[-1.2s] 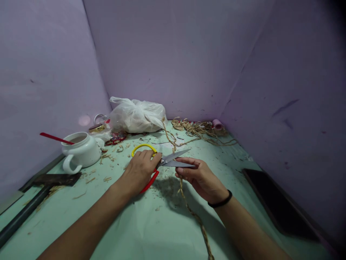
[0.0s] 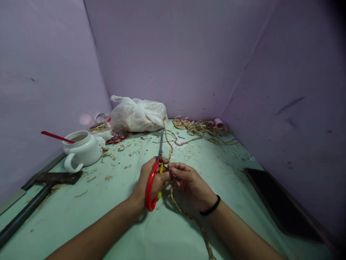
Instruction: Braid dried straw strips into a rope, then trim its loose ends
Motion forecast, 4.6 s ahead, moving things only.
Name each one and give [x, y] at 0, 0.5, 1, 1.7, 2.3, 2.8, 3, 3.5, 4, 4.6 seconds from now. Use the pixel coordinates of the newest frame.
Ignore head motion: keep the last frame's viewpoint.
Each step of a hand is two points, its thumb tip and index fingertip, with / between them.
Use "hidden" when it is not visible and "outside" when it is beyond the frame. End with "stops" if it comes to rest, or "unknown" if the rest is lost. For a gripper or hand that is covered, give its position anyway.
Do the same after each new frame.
braided straw rope: [171, 175] [182, 172] [183, 175] [183, 175] [171, 169] [180, 170] [185, 170] [187, 172] [189, 174] [189, 176]
left hand: [172, 174]/[168, 164] [155, 168]/[163, 159] [156, 168]/[165, 157] [156, 168]/[163, 166] [173, 178]/[172, 172] [171, 175]/[171, 169] [155, 166]/[163, 158] [155, 163]/[162, 154] [154, 163]/[159, 161] [151, 162]/[158, 162]
right hand: [170, 171]/[170, 168] [177, 162]/[178, 160] [175, 167]/[173, 159] [175, 167]/[175, 163] [171, 170]/[168, 163] [175, 163]/[174, 158] [179, 161]/[177, 159] [178, 168]/[174, 159] [178, 165]/[178, 164] [179, 164]/[180, 164]

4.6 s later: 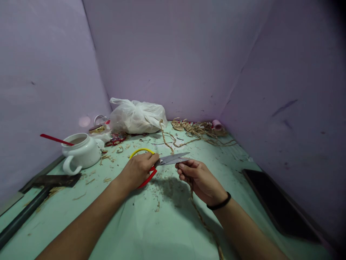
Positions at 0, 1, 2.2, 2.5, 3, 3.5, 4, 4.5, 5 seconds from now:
scissors with red and yellow handles: [158, 162] [155, 159] [147, 144] [148, 143] [151, 146] [152, 145] [153, 147] [152, 147] [154, 149]
braided straw rope: [187, 178] [178, 172] [159, 175] [162, 172] [161, 172] [160, 173] [166, 171] stops
left hand: [150, 164]/[157, 163] [155, 167]/[159, 159] [159, 150]/[153, 144] [160, 149]/[154, 145] [163, 152]/[158, 147] [166, 152]/[159, 146] [166, 154]/[160, 149] [166, 151]/[160, 146] [168, 161]/[162, 150]
right hand: [177, 166]/[178, 165] [173, 166]/[172, 161] [156, 184]/[160, 197] [158, 182]/[155, 177] [159, 180]/[158, 181] [158, 181]/[159, 178] [169, 179]/[162, 177] [168, 181]/[161, 172] [166, 173]/[165, 178]

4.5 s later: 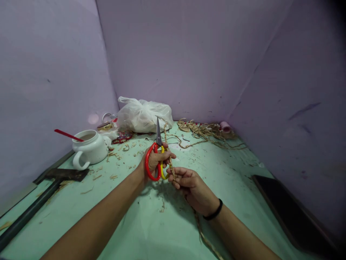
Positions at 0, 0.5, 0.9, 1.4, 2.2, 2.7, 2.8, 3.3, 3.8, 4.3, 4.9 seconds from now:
scissors with red and yellow handles: [158, 147] [161, 149] [158, 147] [164, 158] [168, 161] [168, 161] [167, 161] [159, 150] [158, 148] [163, 152] [168, 161]
braided straw rope: [173, 172] [173, 171] [173, 171] [187, 169] [189, 176] [189, 178] [189, 178] [170, 178] [173, 171] [173, 174] [188, 171]
left hand: [173, 152]/[167, 146] [175, 162]/[168, 150] [173, 157]/[166, 148] [160, 163]/[168, 157] [161, 162]/[167, 157] [161, 163]/[165, 163] [161, 163]/[165, 165] [173, 156]/[165, 149] [173, 155]/[166, 148] [171, 163]/[169, 155] [164, 165]/[170, 160]
right hand: [174, 182]/[167, 172] [172, 174]/[172, 179] [172, 173]/[168, 172] [185, 163]/[184, 161] [184, 168]/[183, 162] [185, 170]/[184, 164] [184, 169]/[185, 166] [172, 181]/[171, 178] [172, 174]/[168, 177] [173, 178]/[168, 179] [185, 164]/[184, 165]

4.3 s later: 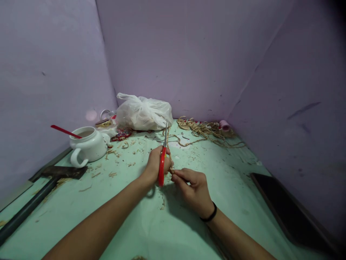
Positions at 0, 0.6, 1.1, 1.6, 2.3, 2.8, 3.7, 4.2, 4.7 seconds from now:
scissors with red and yellow handles: [164, 150] [168, 159] [170, 161] [169, 162] [152, 147] [164, 155] [168, 160] stops
braided straw rope: [173, 172] [189, 169] [190, 173] [190, 173] [166, 174] [170, 176] [189, 173] [190, 175] [192, 177]
left hand: [171, 161]/[169, 153] [165, 163]/[171, 158] [163, 163]/[169, 158] [165, 166]/[169, 165] [166, 154]/[160, 146] [173, 165]/[170, 156] [162, 160]/[169, 156] [162, 159]/[168, 155] [162, 161]/[166, 159]
right hand: [174, 176]/[169, 177] [186, 162]/[185, 163] [183, 166]/[182, 163] [184, 164]/[181, 160] [170, 176]/[165, 177] [168, 182]/[166, 182] [184, 167]/[183, 158] [184, 168]/[184, 159] [184, 168]/[183, 162]

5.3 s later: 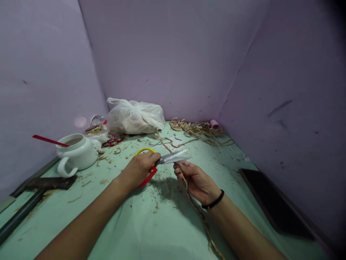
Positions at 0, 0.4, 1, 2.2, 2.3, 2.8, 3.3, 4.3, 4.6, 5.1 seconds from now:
scissors with red and yellow handles: [159, 161] [145, 152] [149, 154] [152, 158] [149, 156] [156, 158] [157, 158] [157, 159] [150, 155] [158, 159]
braided straw rope: [183, 177] [163, 177] [160, 177] [176, 171] [176, 171] [176, 174] [178, 176] [178, 176] [178, 173] [181, 175]
left hand: [152, 163]/[158, 164] [158, 155]/[153, 151] [162, 161]/[156, 154] [152, 163]/[158, 154] [154, 160]/[156, 153] [150, 162]/[158, 156] [151, 161]/[158, 154] [150, 161]/[156, 160] [145, 161]/[153, 157] [151, 159]/[157, 155]
right hand: [175, 166]/[176, 164] [163, 186]/[164, 183] [157, 185]/[160, 186] [173, 166]/[173, 161] [172, 166]/[172, 161] [171, 169]/[169, 160] [172, 169]/[171, 162] [173, 169]/[172, 163] [173, 168]/[169, 158] [173, 167]/[172, 160]

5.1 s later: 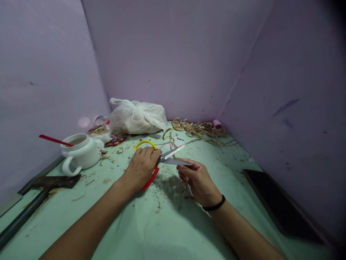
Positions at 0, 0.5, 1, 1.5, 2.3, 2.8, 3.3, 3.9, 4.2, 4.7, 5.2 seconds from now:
scissors with red and yellow handles: [160, 159] [160, 161] [158, 160] [156, 157] [166, 168] [164, 163] [157, 159] [129, 155] [141, 146] [152, 149] [162, 162]
braided straw rope: [184, 176] [185, 176] [183, 174] [167, 175] [173, 176] [175, 176] [163, 181] [157, 183] [157, 181] [167, 174] [183, 171]
left hand: [153, 159]/[160, 154] [154, 161]/[160, 159] [152, 164]/[158, 164] [168, 167]/[164, 158] [176, 183]/[173, 158] [175, 176]/[172, 161] [170, 168]/[166, 160] [150, 152]/[140, 140] [148, 155]/[145, 147] [152, 151]/[152, 149] [156, 164]/[164, 159]
right hand: [176, 167]/[174, 160] [175, 169]/[172, 161] [175, 168]/[175, 164] [166, 180]/[169, 176] [175, 165]/[177, 168] [174, 166]/[175, 171] [162, 185]/[162, 192] [161, 194]/[161, 198] [160, 190]/[155, 189] [166, 174]/[161, 172] [177, 166]/[173, 160]

